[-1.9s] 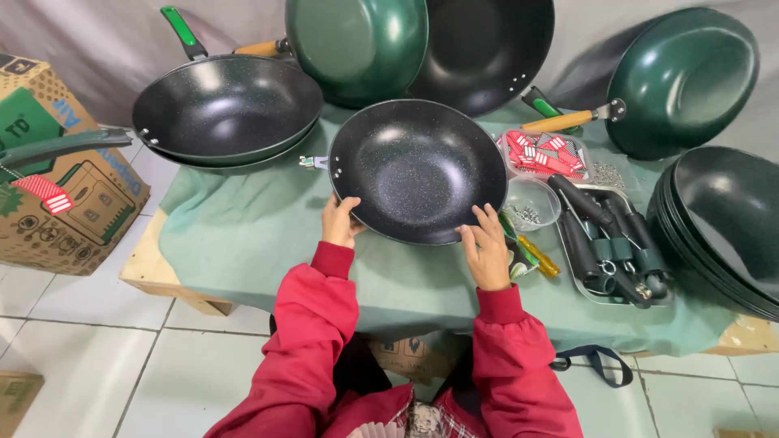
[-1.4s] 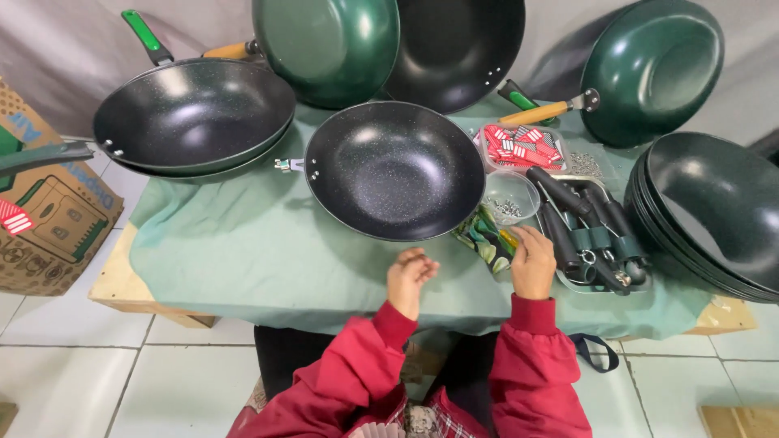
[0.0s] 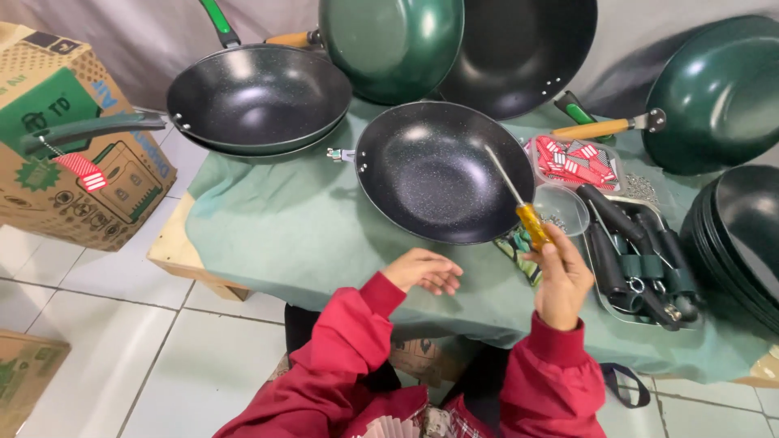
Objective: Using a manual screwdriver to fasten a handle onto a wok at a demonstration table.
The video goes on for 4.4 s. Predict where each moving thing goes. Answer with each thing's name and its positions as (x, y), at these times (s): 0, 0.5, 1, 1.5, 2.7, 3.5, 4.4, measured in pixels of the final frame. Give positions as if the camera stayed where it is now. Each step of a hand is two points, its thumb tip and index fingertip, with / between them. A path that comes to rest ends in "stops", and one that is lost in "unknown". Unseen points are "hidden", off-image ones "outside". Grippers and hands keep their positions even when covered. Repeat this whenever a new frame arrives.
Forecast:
black speckled wok with metal handle bracket: (444, 172) (445, 174) (437, 172) (444, 144) (456, 140) (458, 142) (464, 141)
yellow-handled screwdriver: (523, 209) (457, 190) (446, 203) (452, 177) (445, 200) (435, 189) (444, 155)
left hand: (454, 266)/(461, 272) (369, 163)/(359, 171) (370, 197)/(365, 182) (371, 185)/(363, 174) (385, 172)/(369, 145) (372, 167)/(366, 168) (379, 169)/(362, 141)
right hand: (546, 245)/(550, 228) (481, 220)/(482, 204) (470, 229)/(468, 214) (485, 195)/(487, 182) (473, 187)/(468, 186) (472, 182)/(466, 181) (491, 152)/(497, 148)

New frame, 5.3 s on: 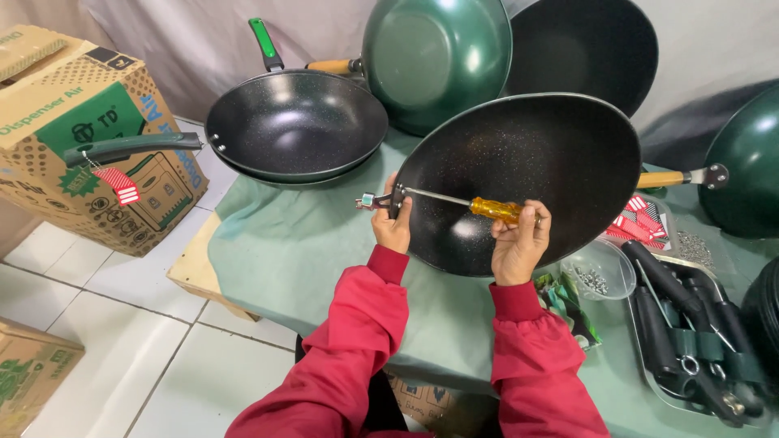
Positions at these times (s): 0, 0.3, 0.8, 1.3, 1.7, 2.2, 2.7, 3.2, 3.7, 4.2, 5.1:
left hand: (410, 198)/(396, 178) (410, 201)/(397, 181) (413, 200)/(399, 181) (409, 202)/(396, 183) (407, 203)/(394, 183) (409, 201)/(394, 182) (409, 200)/(394, 181) (410, 198)/(394, 178) (407, 193)/(406, 203) stops
right hand: (532, 207)/(530, 204) (530, 207)/(529, 203) (531, 208)/(531, 201) (534, 218)/(554, 192) (536, 214)/(546, 191) (534, 213)/(543, 193) (534, 216)/(539, 192) (535, 210)/(539, 193) (532, 213)/(537, 191) (534, 209)/(536, 194) (525, 208)/(530, 191)

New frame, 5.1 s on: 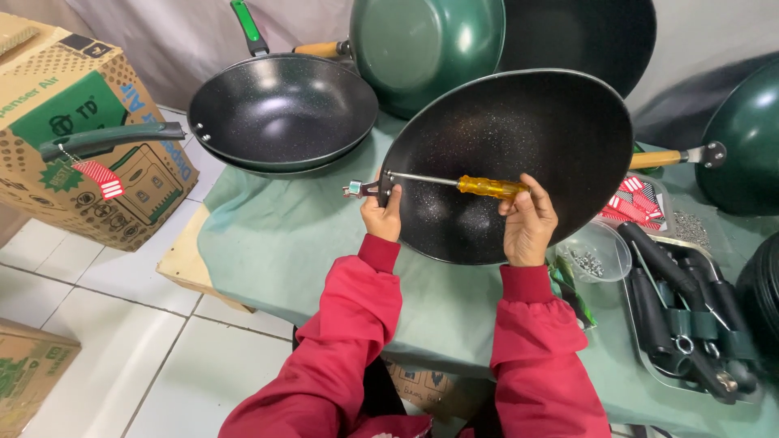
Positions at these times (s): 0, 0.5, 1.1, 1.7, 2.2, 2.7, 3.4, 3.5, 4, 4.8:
left hand: (397, 179)/(397, 186) (399, 179)/(399, 190) (400, 184)/(384, 165) stops

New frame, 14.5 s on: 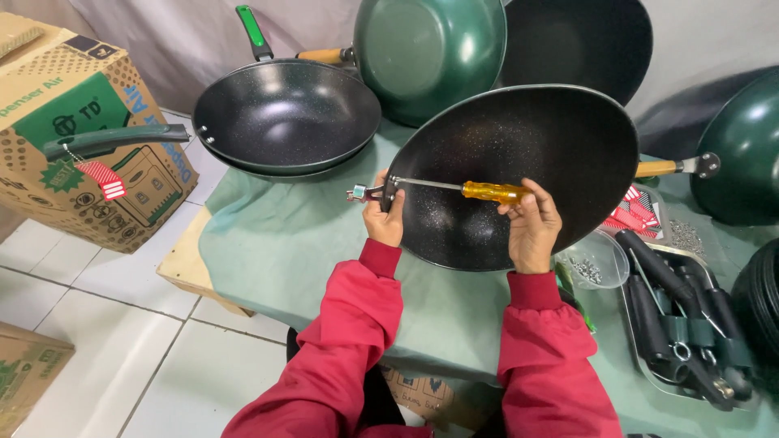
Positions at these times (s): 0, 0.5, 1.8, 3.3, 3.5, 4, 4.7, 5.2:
right hand: (528, 195)/(528, 178) (528, 196)/(537, 173) (535, 199)/(544, 172) (536, 198)/(538, 174) stops

